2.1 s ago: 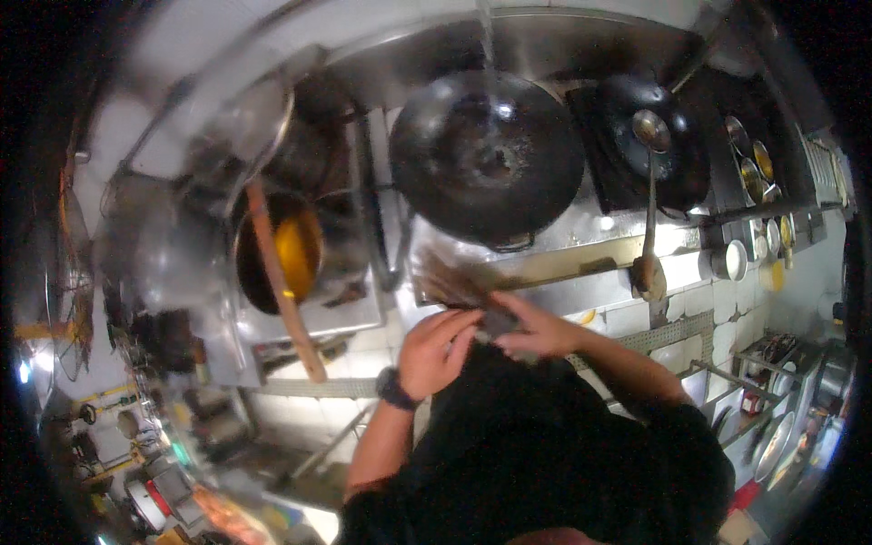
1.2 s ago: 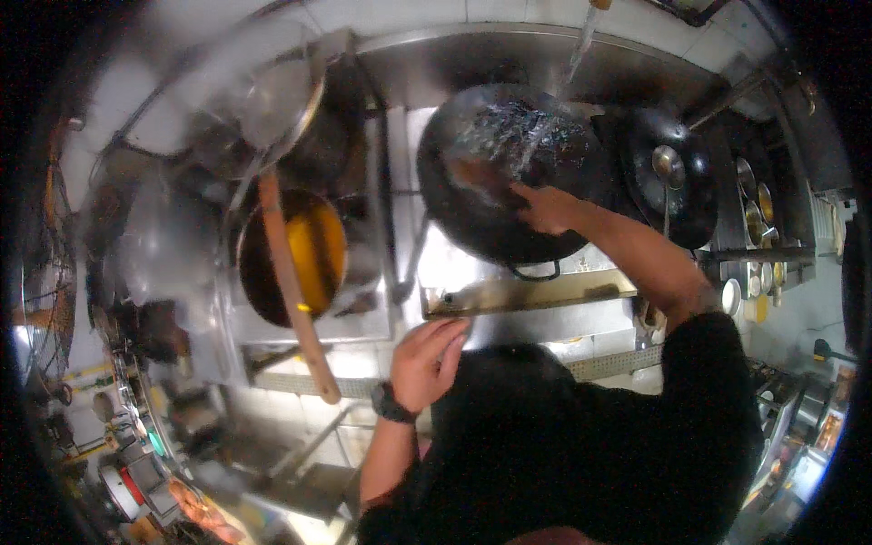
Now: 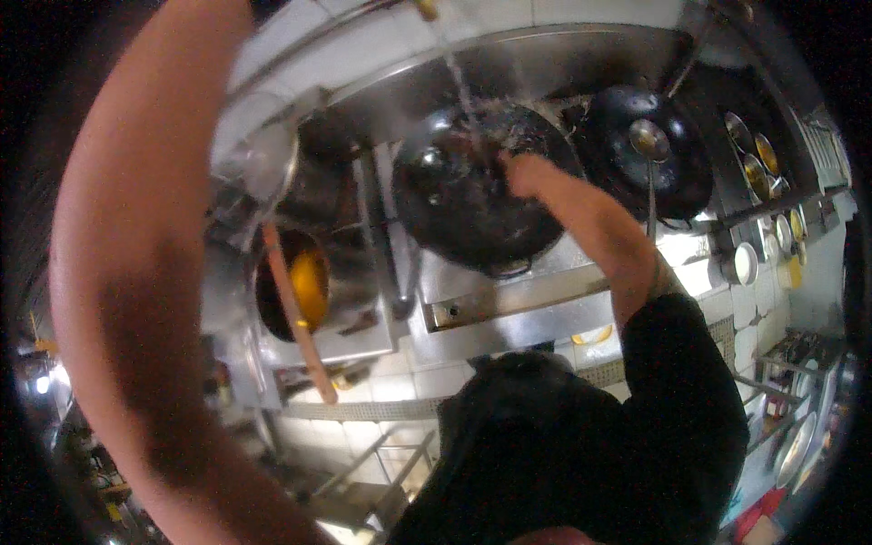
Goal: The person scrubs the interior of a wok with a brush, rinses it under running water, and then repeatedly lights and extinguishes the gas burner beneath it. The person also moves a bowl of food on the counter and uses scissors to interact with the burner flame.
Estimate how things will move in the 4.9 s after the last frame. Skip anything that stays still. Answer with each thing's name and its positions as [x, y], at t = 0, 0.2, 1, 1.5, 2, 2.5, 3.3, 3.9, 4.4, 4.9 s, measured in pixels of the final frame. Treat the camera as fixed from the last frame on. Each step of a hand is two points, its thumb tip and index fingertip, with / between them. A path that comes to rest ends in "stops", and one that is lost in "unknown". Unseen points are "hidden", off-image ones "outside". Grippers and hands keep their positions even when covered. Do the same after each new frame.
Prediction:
large black wok: [485, 184] [485, 184] [485, 184] [485, 184] [485, 184] [476, 181] [418, 62] [484, 185] [484, 229] [484, 229]
bamboo wok brush: [490, 153] [505, 161] [489, 181] [464, 143] [490, 124] [608, 178] [606, 323] [595, 313] [595, 298] [591, 294]
left hand: outside outside outside [458, 330]/[473, 318] [497, 320]/[499, 308] [490, 267]/[506, 254] outside [492, 285]/[494, 275] [567, 338]/[568, 324] [557, 346]/[558, 342]
right hand: [515, 180]/[502, 155] [544, 177]/[530, 161] [523, 193]/[499, 176] [494, 183]/[482, 154] [526, 142]/[513, 112] [616, 234]/[626, 197] [593, 362]/[612, 336] [587, 344]/[594, 319] [575, 347]/[591, 313] [574, 353]/[592, 325]

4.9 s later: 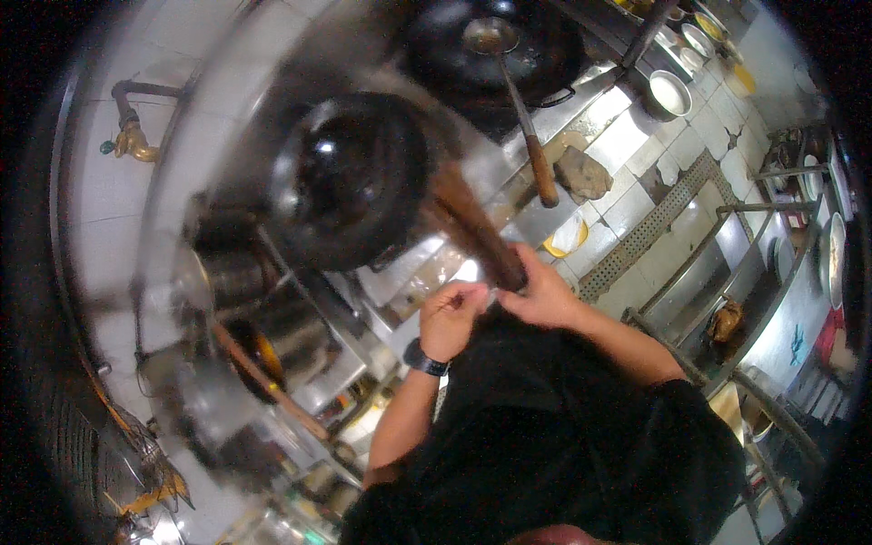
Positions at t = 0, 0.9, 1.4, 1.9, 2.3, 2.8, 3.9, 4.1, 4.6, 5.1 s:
large black wok: [349, 180] [349, 180] [349, 180] [349, 180] [349, 180] [349, 180] [349, 180] [349, 180] [335, 188] [254, 144]
bamboo wok brush: [477, 229] [512, 233] [526, 287] [503, 319] [490, 310] [509, 252] [493, 187] stops
left hand: [482, 293]/[483, 288] [525, 292]/[522, 289] [532, 339]/[539, 346] [511, 350]/[511, 357] [490, 360]/[489, 359] [433, 326]/[421, 308] [364, 297]/[360, 301] [377, 293]/[375, 294] [390, 272]/[393, 251] [157, 173]/[162, 172]
right hand: [501, 292]/[511, 254] [535, 272]/[533, 250] [539, 331]/[544, 301] [521, 366]/[528, 330] [512, 354]/[517, 317] [512, 292]/[517, 269] [527, 259]/[515, 237] [530, 260]/[528, 247] [468, 255]/[459, 245] [508, 264]/[503, 252]

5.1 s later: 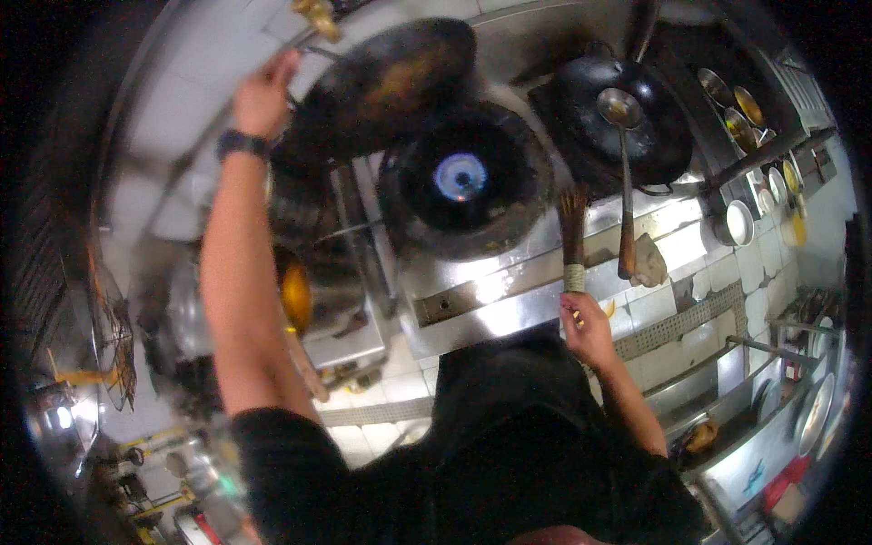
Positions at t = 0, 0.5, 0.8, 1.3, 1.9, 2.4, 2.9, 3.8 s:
large black wok: [381, 90] [334, 122] [337, 120] [333, 129] [335, 147] stops
metal tongs: [392, 280] [387, 283] [387, 283] [387, 283] hidden hidden [441, 315] [503, 181]
left hand: [292, 57]/[291, 61] [272, 72]/[266, 76] [279, 75]/[280, 68] [230, 84]/[211, 77] [402, 270]/[401, 267] [395, 309]/[396, 296] [444, 366]/[450, 354] [436, 398]/[435, 396]
right hand: [566, 311]/[567, 299] [570, 338]/[570, 326] [562, 328]/[562, 316] [558, 331]/[559, 320] [543, 340]/[542, 330] [525, 338]/[523, 323] [469, 379]/[456, 330] [551, 182]/[546, 159]

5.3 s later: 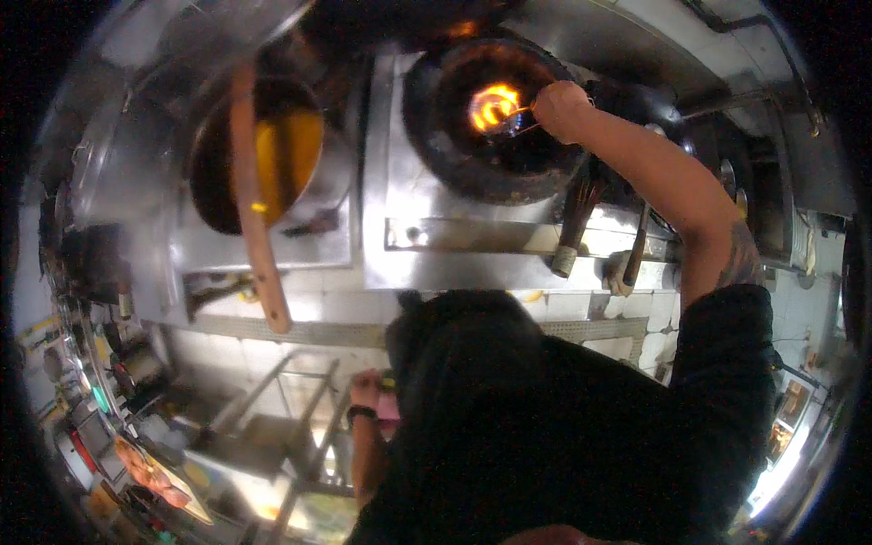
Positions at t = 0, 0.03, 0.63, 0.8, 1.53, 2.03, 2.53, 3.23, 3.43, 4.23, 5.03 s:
metal tongs: [518, 123] [515, 124] [516, 115] [513, 114] [533, 103] [547, 106] [536, 105] [559, 136] [550, 137] [540, 132] [521, 118]
left hand: [369, 371]/[374, 371] [371, 372]/[375, 372] [386, 378]/[385, 376] [381, 379]/[386, 377] [381, 367]/[383, 365] [378, 362]/[381, 365] [386, 377]/[385, 375] [384, 362]/[387, 364] [385, 370]/[384, 373] [387, 366]/[387, 367] [378, 363]/[381, 368]
right hand: [565, 129]/[558, 120] [558, 125]/[553, 118] [550, 117]/[542, 109] [555, 116]/[546, 106] [550, 127]/[555, 116] [555, 128]/[560, 120] [558, 121]/[564, 114] [569, 132]/[587, 154] [563, 132]/[580, 154] [557, 122]/[576, 147] [530, 112]/[553, 124]

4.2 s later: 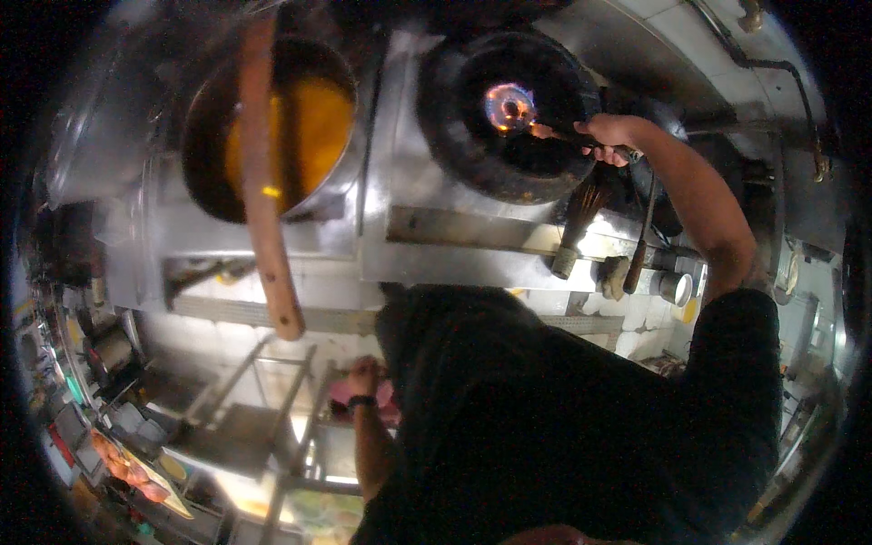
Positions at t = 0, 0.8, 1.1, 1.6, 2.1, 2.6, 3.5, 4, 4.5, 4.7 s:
metal tongs: [561, 135] [550, 119] [556, 136] [556, 150] [553, 123] [562, 138] [509, 210] [487, 258] [447, 217] [447, 217]
left hand: [372, 360]/[372, 360] [364, 357]/[366, 361] [368, 359]/[366, 356] [360, 347]/[359, 347] [373, 355]/[372, 355] [374, 367]/[373, 367] [362, 361]/[365, 358] [322, 338]/[325, 337] [352, 323]/[357, 317] [450, 299]/[451, 291]
right hand: [573, 125]/[589, 152] [547, 111]/[570, 127] [578, 159]/[584, 161] [580, 182]/[575, 169] [573, 131]/[582, 143] [585, 165]/[579, 155] [526, 249]/[538, 219] [466, 276]/[510, 256] [547, 310]/[552, 309] [590, 331]/[589, 329]

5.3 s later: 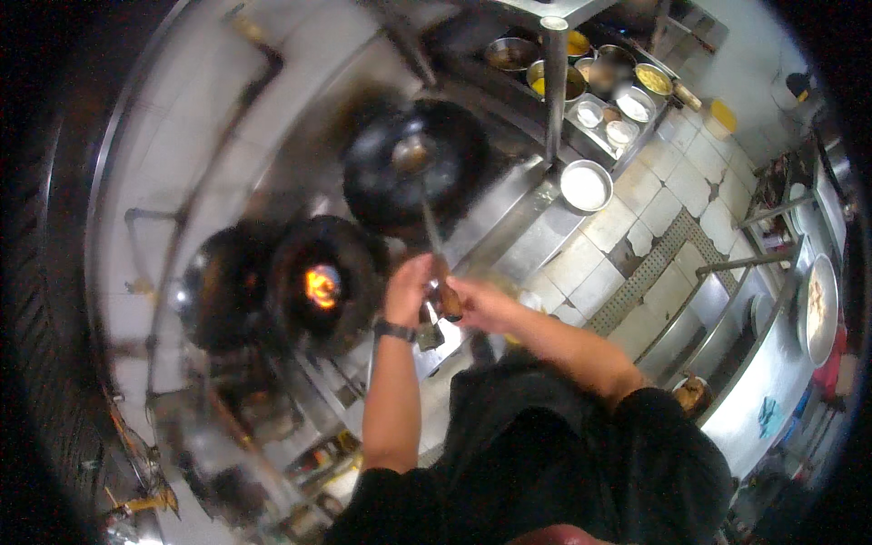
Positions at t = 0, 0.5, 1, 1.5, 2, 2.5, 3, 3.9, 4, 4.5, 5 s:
smaller glossy black wok: [416, 166] [410, 171] [401, 175] [477, 163] [478, 171] [507, 182] [456, 181] [430, 217] [432, 238] [578, 334] [587, 330]
long metal ladle with wooden handle: [431, 225] [489, 205] [508, 209] [551, 222] [554, 221] [572, 247] [560, 244] [503, 254] [490, 283] [607, 359] [663, 356]
left hand: [417, 263]/[427, 260] [421, 234]/[426, 231] [423, 246]/[437, 250] [498, 256]/[498, 261] [506, 259]/[501, 258] [500, 285]/[496, 289] [442, 262]/[449, 272] [363, 295]/[356, 291] [348, 317]/[343, 310] [478, 354]/[477, 347] [511, 354]/[506, 356]
right hand: [453, 275]/[444, 290] [533, 277]/[533, 264] [555, 287]/[565, 269] [580, 303]/[585, 280] [584, 307]/[593, 289] [587, 336]/[598, 320] [575, 333]/[586, 316] [545, 376]/[557, 353] [533, 403]/[547, 380] [558, 467]/[578, 454] [596, 458]/[615, 444]

